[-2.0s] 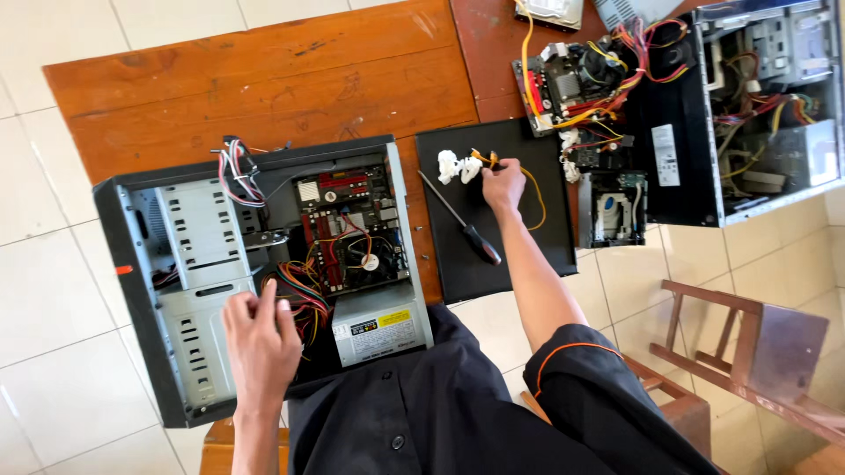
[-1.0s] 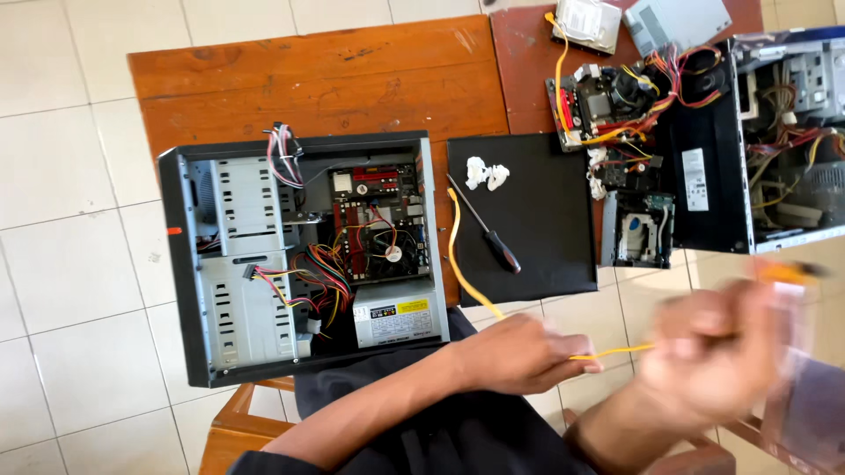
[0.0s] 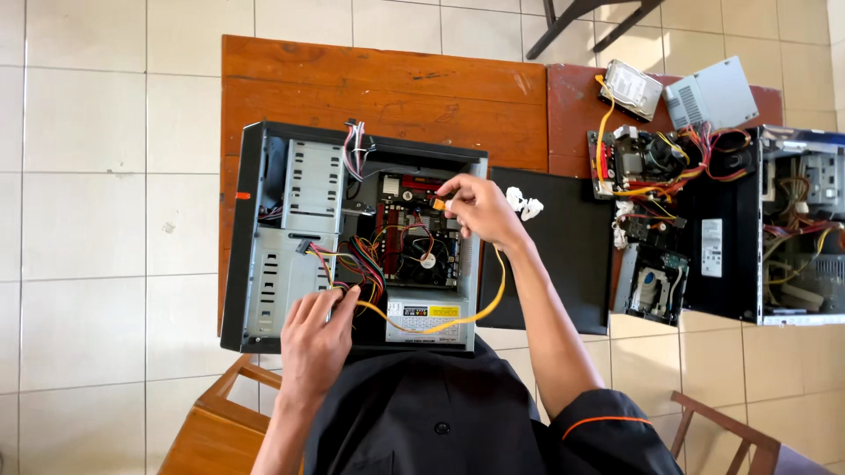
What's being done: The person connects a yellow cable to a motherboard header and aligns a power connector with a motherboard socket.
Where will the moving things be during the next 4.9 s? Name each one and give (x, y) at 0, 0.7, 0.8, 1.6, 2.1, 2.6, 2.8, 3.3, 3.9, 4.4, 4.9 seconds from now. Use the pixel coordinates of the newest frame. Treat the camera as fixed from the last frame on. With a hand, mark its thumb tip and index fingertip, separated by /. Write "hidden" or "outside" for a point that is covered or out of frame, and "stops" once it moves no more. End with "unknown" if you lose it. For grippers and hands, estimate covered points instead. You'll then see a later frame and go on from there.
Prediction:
yellow SATA data cable: (473, 318) (511, 325) (513, 327) (546, 387) (548, 298) (584, 269) (593, 262) (578, 253) stops
multicolored power cable bundle with connectors: (354, 267) (354, 267) (354, 267) (354, 267) (354, 267) (353, 276) (363, 275) (386, 268) (371, 269) (366, 274) (367, 278)
left hand: (347, 302)/(353, 289) (375, 342)/(375, 335) (375, 340)/(375, 334) (487, 294)/(478, 293) (331, 265)/(337, 259) (329, 256)/(313, 243) (353, 258)/(339, 243) (402, 250)/(391, 245) (378, 215)/(378, 189) (362, 221)/(369, 209) (365, 202)/(372, 203)
right hand: (453, 204)/(440, 202) (440, 191)/(443, 192) (449, 192)/(450, 191) (513, 306)/(517, 278) (572, 248)/(568, 240) (562, 229)/(551, 227) (565, 231)/(551, 228) (411, 261)/(411, 240) (401, 218)/(395, 212) (389, 222)/(385, 217) (389, 221)/(390, 212)

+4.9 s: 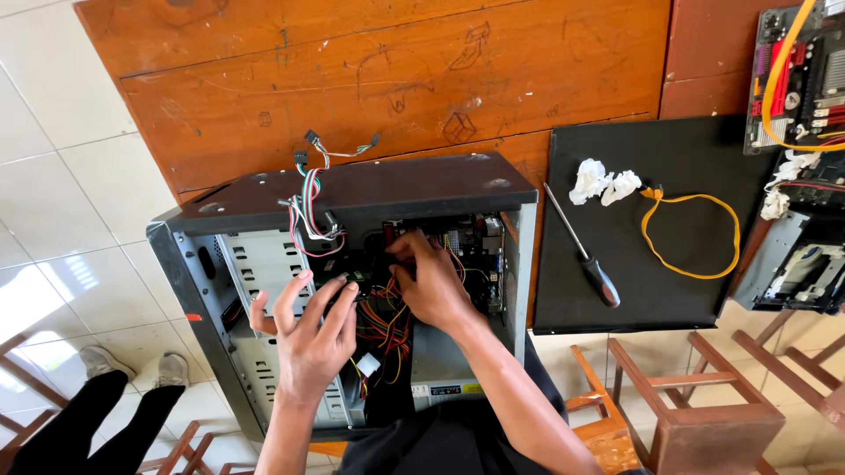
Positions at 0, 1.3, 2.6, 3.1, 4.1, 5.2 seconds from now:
multicolored power cable bundle with connectors: (384, 325) (392, 334) (400, 402) (411, 441) (395, 451) (397, 438)
left hand: (346, 289)/(355, 293) (336, 290)/(351, 284) outside outside outside outside
right hand: (396, 266)/(394, 252) (400, 273)/(401, 263) (422, 397)/(415, 392) (354, 459)/(342, 446) (457, 311)/(455, 296) (461, 285)/(453, 270)

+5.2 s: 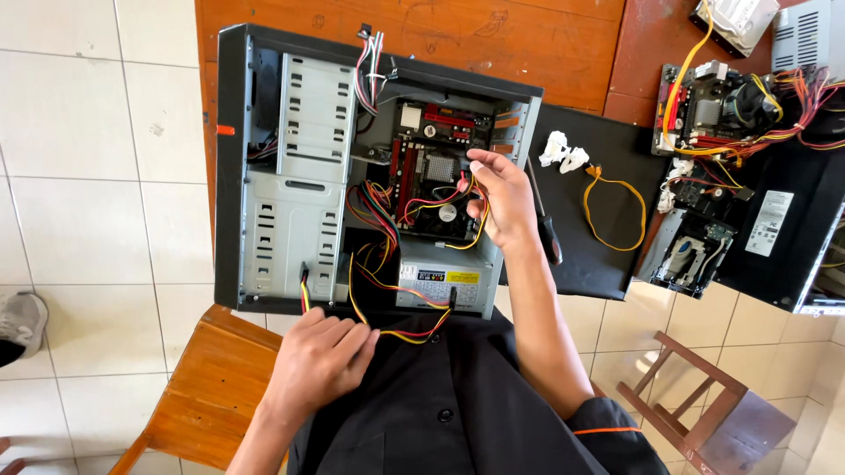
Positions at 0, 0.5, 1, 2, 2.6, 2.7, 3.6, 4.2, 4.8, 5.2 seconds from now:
multicolored power cable bundle with connectors: (380, 314) (381, 314) (387, 317) (399, 316) (401, 244) (403, 230) (414, 223) (414, 210) (411, 214) (407, 198)
left hand: (375, 333)/(355, 350) (370, 340)/(366, 338) (374, 359)/(384, 347) (382, 334)/(393, 325) (375, 272)/(384, 251) (377, 255)/(386, 231) (372, 151)/(370, 135) (367, 141)/(367, 130) (375, 157)/(373, 136) (377, 155)/(379, 136)
right hand: (472, 165)/(467, 156) (463, 189)/(464, 171) (362, 269)/(372, 243) (386, 291)/(388, 279) (416, 173)/(408, 171) (408, 161)/(401, 163) (407, 169)/(394, 162) (402, 156)/(391, 154) (402, 153)/(392, 155) (403, 145)/(395, 147)

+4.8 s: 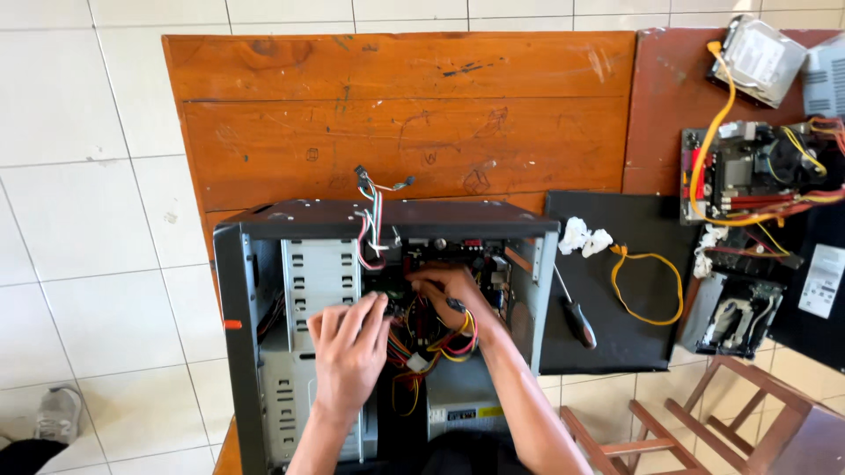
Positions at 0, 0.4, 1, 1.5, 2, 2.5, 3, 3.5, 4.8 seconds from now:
multicolored power cable bundle with connectors: (432, 347) (425, 318) (406, 309) (401, 312) (402, 314) (413, 325) (417, 329) (423, 337) (407, 317)
right hand: (415, 281)/(405, 283) (414, 268)/(407, 270) (404, 269)/(398, 261) (408, 266)/(402, 260) (402, 266)/(401, 267) (409, 277)/(409, 282) (409, 281)/(408, 290) (412, 290)/(412, 300) (402, 270)/(396, 267)

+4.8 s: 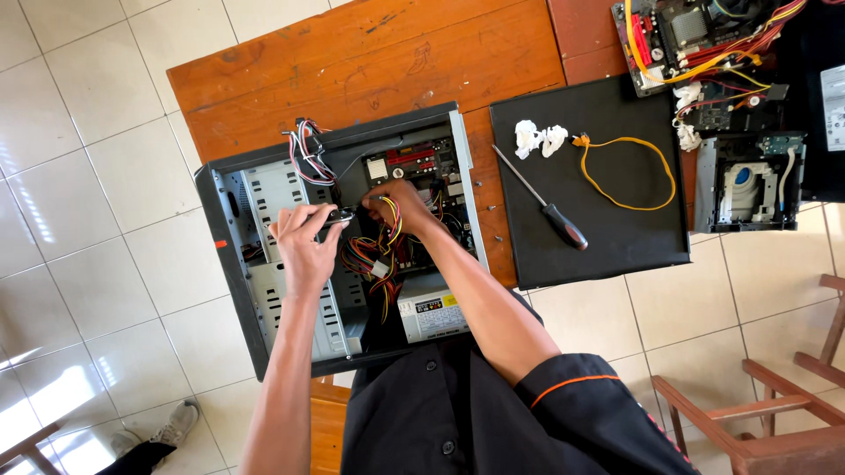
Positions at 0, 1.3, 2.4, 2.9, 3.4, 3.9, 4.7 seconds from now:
right hand: (366, 204)/(360, 203) (371, 204)/(366, 205) (376, 200)/(373, 201) (375, 187)/(375, 191) (368, 208)/(379, 204) (373, 208)/(376, 210) (378, 211)/(380, 212)

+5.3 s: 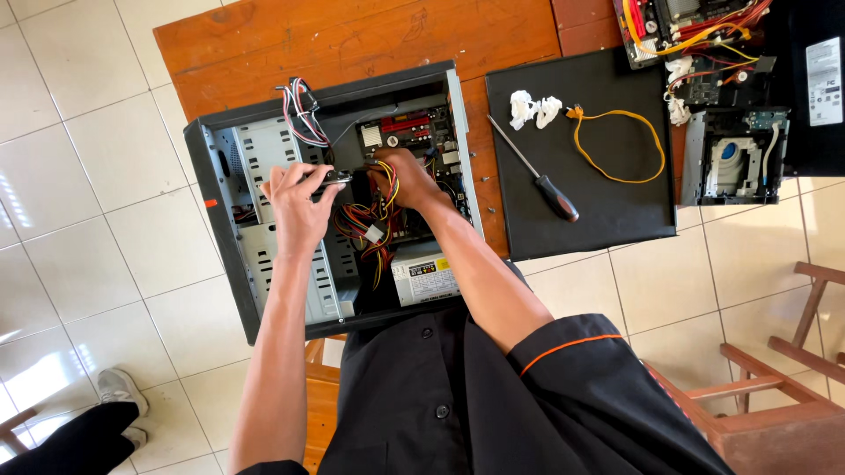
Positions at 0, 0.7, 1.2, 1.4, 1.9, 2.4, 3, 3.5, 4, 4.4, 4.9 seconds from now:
multicolored power cable bundle with connectors: (378, 212) (377, 214) (379, 212) (383, 215) (386, 211) (385, 210) (385, 207) (385, 201) (387, 186) (388, 196) (386, 202)
left hand: (340, 183)/(332, 171) (340, 186)/(335, 173) (339, 195)/(331, 174) (336, 191)/(331, 175) (330, 177)/(331, 180) (327, 171)/(329, 175) stops
right hand: (372, 174)/(371, 177) (369, 175)/(366, 179) (376, 166)/(369, 159) (378, 172)/(378, 157) (379, 177)/(375, 174) (375, 179)/(369, 175) (376, 179)/(370, 175) (379, 177)/(375, 173) (377, 163)/(371, 160) (383, 170)/(379, 163) (379, 174)/(373, 169)

